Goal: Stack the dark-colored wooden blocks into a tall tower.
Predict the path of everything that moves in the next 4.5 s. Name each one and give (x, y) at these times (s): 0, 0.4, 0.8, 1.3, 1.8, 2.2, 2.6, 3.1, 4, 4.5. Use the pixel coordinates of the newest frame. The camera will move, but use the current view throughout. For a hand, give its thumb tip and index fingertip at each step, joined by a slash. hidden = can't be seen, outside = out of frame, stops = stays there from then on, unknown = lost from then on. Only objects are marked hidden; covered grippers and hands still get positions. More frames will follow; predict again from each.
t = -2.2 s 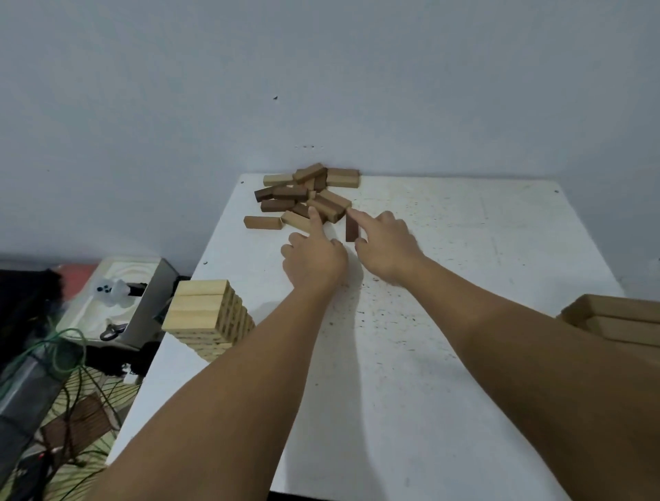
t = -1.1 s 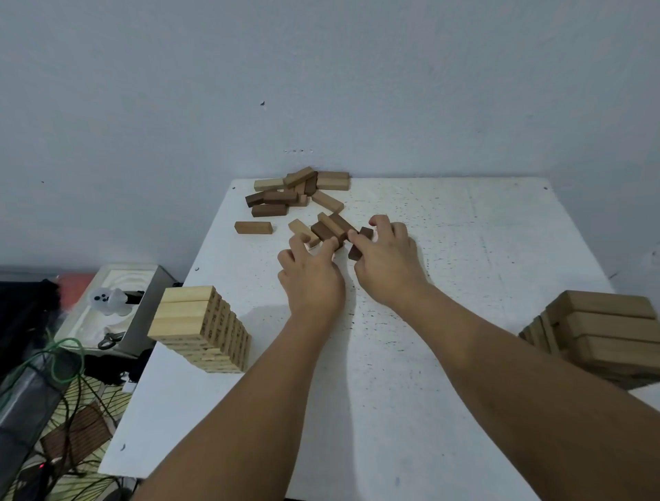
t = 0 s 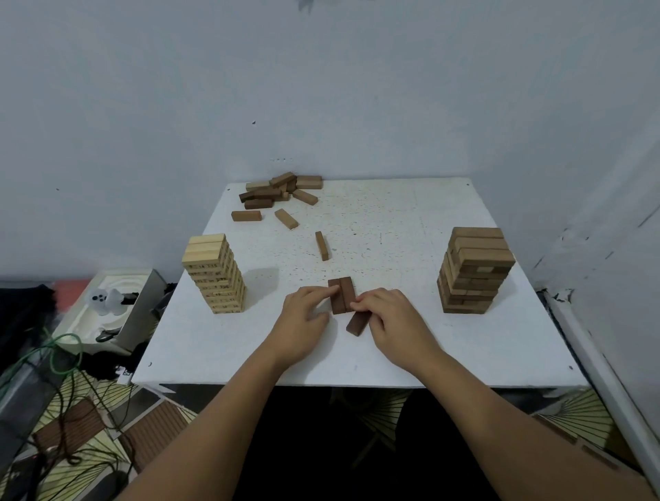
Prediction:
dark brown wooden block: (336, 296) (336, 297) (337, 296) (336, 302) (338, 302) (338, 305) (338, 307) (336, 299) (430, 226) (474, 233)
dark brown wooden block: (349, 293) (350, 296) (351, 300) (350, 303) (350, 303) (350, 305) (351, 307) (350, 300) (448, 226) (489, 234)
dark brown wooden block: (359, 321) (363, 318) (365, 319) (362, 312) (362, 305) (364, 306) (363, 307) (363, 300) (465, 226) (505, 235)
left hand: (321, 313)/(338, 288) (339, 307)/(337, 278) (345, 308)/(346, 289) (344, 319)/(341, 281) (345, 325)/(349, 285) (348, 328)/(351, 290) (351, 330)/(346, 289) (350, 323)/(346, 282) (446, 255)/(440, 207) (489, 256)/(481, 217)
right hand: (377, 316)/(352, 308) (375, 306)/(372, 289) (357, 338)/(362, 287) (360, 330)/(369, 279) (359, 324)/(361, 283) (359, 324)/(356, 285) (356, 328)/(355, 285) (355, 320)/(351, 277) (457, 251)/(451, 198) (500, 257)/(491, 211)

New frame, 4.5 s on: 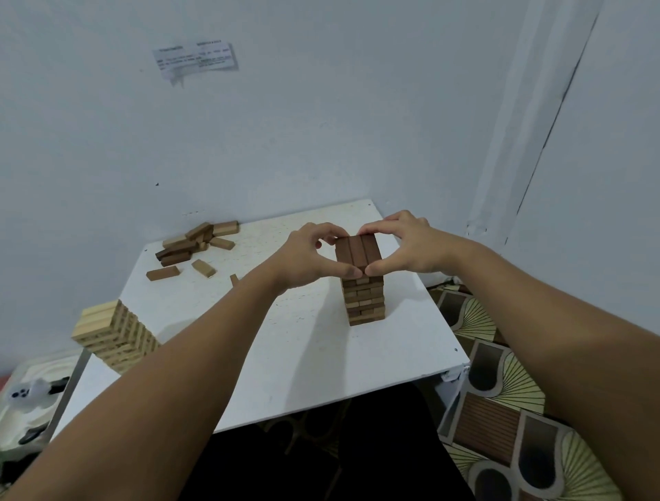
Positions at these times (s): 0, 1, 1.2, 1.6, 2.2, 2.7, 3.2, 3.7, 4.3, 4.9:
left hand: (358, 270)/(350, 237) (348, 280)/(340, 244) (350, 277)/(342, 245) (352, 277)/(344, 247) (263, 268)/(266, 254) (219, 295)/(224, 285) (204, 278)/(204, 270) (222, 274)/(222, 276) (218, 275)/(218, 269) (223, 273)/(220, 271)
right hand: (367, 269)/(357, 230) (369, 274)/(363, 233) (368, 271)/(363, 233) (368, 271)/(363, 233) (335, 215)/(323, 198) (260, 291)/(253, 276) (230, 287)/(228, 279) (233, 267)/(240, 273) (247, 257)/(217, 240) (249, 257)/(225, 237)

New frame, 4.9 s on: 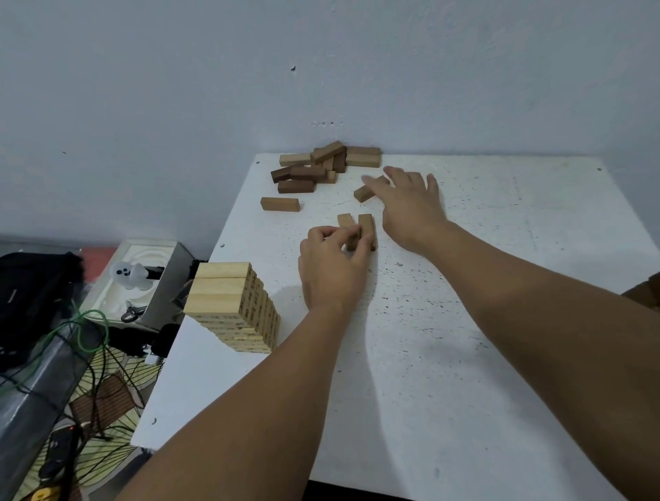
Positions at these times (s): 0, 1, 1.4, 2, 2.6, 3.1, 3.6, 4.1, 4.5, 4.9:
light tan wooden block: (348, 229) (355, 232) (372, 262) (401, 357) (406, 366) (418, 357) (411, 349) (413, 353) (415, 352) (418, 355)
light brown wooden block: (367, 230) (368, 233) (387, 266) (418, 360) (421, 366) (431, 372) (414, 366) (414, 365) (414, 365) (418, 372)
light brown wooden block: (370, 189) (380, 235) (399, 273) (434, 363) (435, 361) (442, 378) (414, 375) (416, 379) (417, 380) (419, 386)
left hand: (366, 231)/(358, 225) (365, 233)/(365, 229) (380, 267)/(380, 260) (415, 371)/(414, 356) (458, 417)/(423, 373) (444, 412)/(419, 402) (403, 411)/(373, 321) (406, 406)/(386, 342) (407, 406)/(383, 334) (405, 412)/(383, 383)
right hand: (397, 210)/(369, 172) (388, 232)/(385, 221) (407, 272)/(403, 258) (439, 364)/(441, 340) (438, 352)/(432, 329) (434, 371)/(441, 343) (446, 391)/(441, 330) (440, 395)/(439, 336) (439, 399)/(440, 334) (441, 411)/(452, 381)

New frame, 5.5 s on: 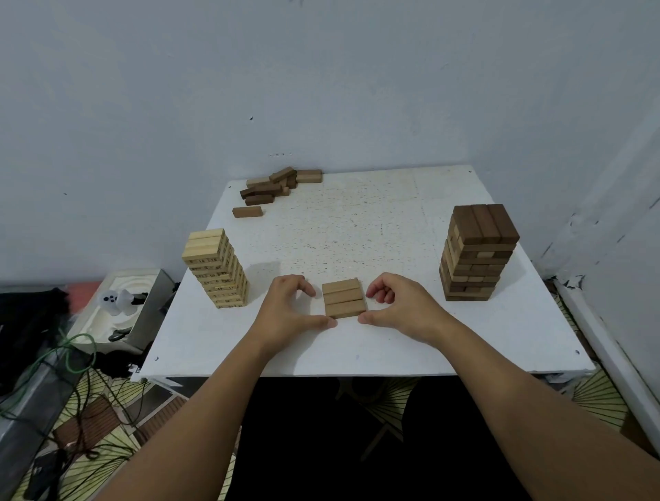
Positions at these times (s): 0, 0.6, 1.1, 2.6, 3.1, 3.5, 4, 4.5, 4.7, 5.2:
light tan wooden block: (341, 285) (343, 286) (334, 218) (489, 202) stops
light brown wooden block: (343, 296) (344, 297) (337, 231) (491, 212) stops
light brown wooden block: (346, 308) (346, 308) (340, 245) (490, 225) stops
left hand: (336, 322)/(318, 295) (339, 320)/(331, 281) (329, 260)/(319, 213) (476, 235)/(465, 197) (483, 245)/(458, 199) (483, 236)/(448, 189) (478, 234)/(451, 210) (480, 233)/(458, 211) (481, 230)/(444, 196) (496, 236)/(462, 188)
right hand: (358, 319)/(367, 294) (359, 312)/(351, 278) (353, 255)/(346, 212) (510, 234)/(496, 192) (524, 198)/(508, 182) (539, 189)/(507, 189) (544, 196)/(513, 193) (543, 204)/(511, 197) stops

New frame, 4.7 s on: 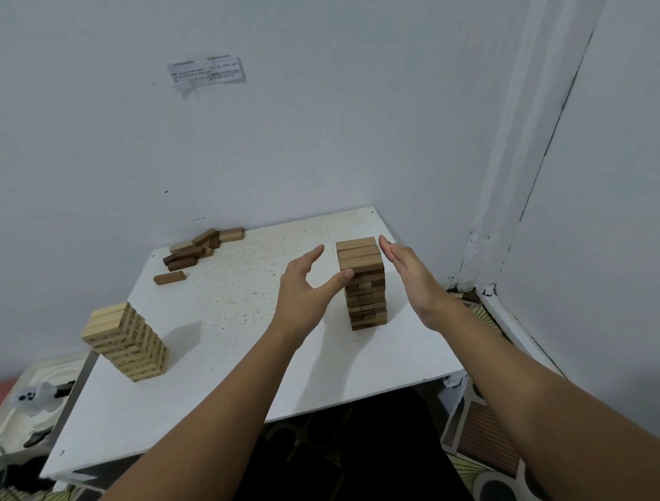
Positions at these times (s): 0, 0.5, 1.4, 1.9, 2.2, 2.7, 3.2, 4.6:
left hand: (349, 268)/(323, 243) (358, 271)/(335, 235) (343, 281)/(341, 261) (361, 281)/(329, 239) (357, 274)/(340, 234) (356, 272)/(342, 239) (356, 276)/(340, 240) (243, 249)/(243, 246)
right hand: (392, 241)/(379, 236) (392, 239)/(376, 235) (394, 245)/(380, 238) (391, 236)/(378, 233) (389, 233)/(375, 229) (390, 233)/(373, 229) (371, 259)/(370, 225) (304, 208)/(296, 196)

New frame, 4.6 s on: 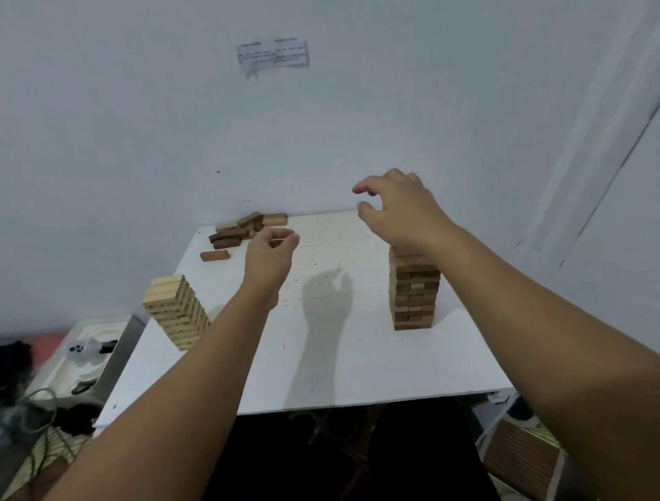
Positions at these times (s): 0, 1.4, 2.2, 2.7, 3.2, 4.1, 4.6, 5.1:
reddish brown wooden block: (214, 255) (216, 243) (241, 267) (261, 286) (278, 317) (283, 322) (277, 322) (283, 322)
dark brown wooden block: (227, 243) (230, 241) (256, 256) (273, 285) (293, 322) stops
dark brown wooden block: (234, 232) (229, 233) (270, 251) (288, 288) (302, 313) (307, 319) stops
left hand: (294, 235)/(293, 233) (235, 253)/(219, 238) (259, 262)/(260, 254) (281, 291)/(287, 289) (297, 336)/(297, 318) (295, 339)/(286, 314) (289, 338)/(279, 318) (287, 330)/(287, 324)
right hand: (363, 201)/(355, 187) (255, 235)/(235, 237) (276, 250)/(275, 255) (291, 282)/(284, 282) (307, 314)/(307, 304) (309, 318)/(310, 298) (309, 331)/(310, 299) (302, 337)/(309, 302)

